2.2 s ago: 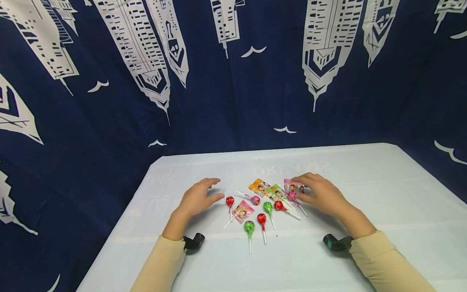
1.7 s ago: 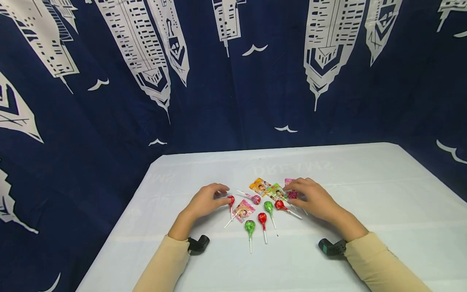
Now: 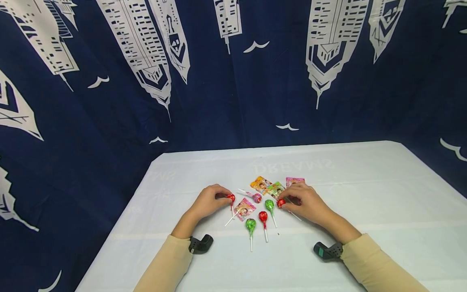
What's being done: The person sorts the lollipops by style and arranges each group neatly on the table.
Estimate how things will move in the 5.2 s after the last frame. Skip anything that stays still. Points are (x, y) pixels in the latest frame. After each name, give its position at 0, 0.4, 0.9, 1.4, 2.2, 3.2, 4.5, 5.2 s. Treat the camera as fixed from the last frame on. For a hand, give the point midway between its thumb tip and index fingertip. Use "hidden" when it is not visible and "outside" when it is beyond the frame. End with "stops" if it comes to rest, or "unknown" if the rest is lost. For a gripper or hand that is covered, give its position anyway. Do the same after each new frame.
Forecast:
red round lollipop: (231, 201) (231, 199) (230, 195) (230, 183) (233, 170) stops
left hand: (237, 198) (237, 198) (236, 193) (236, 181) (239, 167) stops

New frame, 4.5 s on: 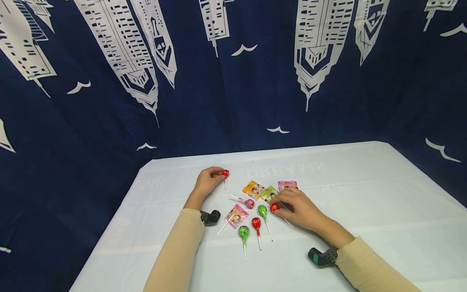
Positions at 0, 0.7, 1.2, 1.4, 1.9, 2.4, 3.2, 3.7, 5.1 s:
red round lollipop: (276, 209) (275, 209) (276, 209) (276, 208) (275, 204) (272, 194) (252, 170) (244, 168) (234, 174)
right hand: (277, 209) (279, 208) (279, 208) (279, 207) (278, 203) (276, 191) (256, 167) (247, 166) (238, 171)

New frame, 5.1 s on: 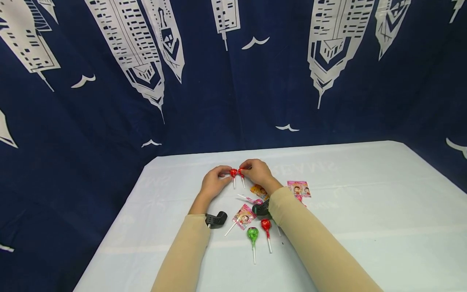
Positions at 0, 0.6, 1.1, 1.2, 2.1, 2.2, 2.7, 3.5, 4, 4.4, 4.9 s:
right hand: (246, 170) (246, 169) (246, 166) (247, 164) (252, 172) (254, 175) (267, 200) (270, 220) (268, 224) stops

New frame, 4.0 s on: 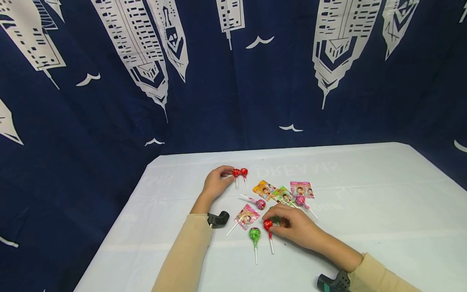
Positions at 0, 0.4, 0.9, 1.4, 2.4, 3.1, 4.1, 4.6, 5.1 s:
red round lollipop: (269, 227) (269, 228) (268, 230) (269, 231) (267, 213) (263, 177) (254, 167) (253, 168) (252, 171)
right hand: (271, 225) (271, 227) (271, 227) (271, 228) (271, 210) (268, 174) (257, 164) (256, 164) (255, 167)

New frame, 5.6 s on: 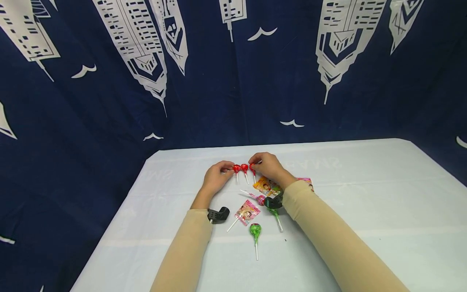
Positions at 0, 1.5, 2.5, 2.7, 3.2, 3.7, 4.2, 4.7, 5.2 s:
right hand: (256, 165) (252, 161) (265, 176) (274, 180) (295, 183) (305, 186) (305, 192) stops

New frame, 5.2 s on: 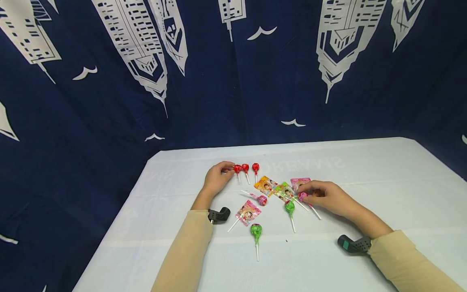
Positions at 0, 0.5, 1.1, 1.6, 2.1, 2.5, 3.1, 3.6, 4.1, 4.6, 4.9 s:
pink round lollipop: (304, 198) (304, 198) (305, 192) (300, 178) (290, 165) (280, 162) (269, 161) (266, 165) stops
right hand: (305, 195) (305, 195) (306, 190) (302, 175) (291, 163) (281, 159) (271, 158) (269, 162) stops

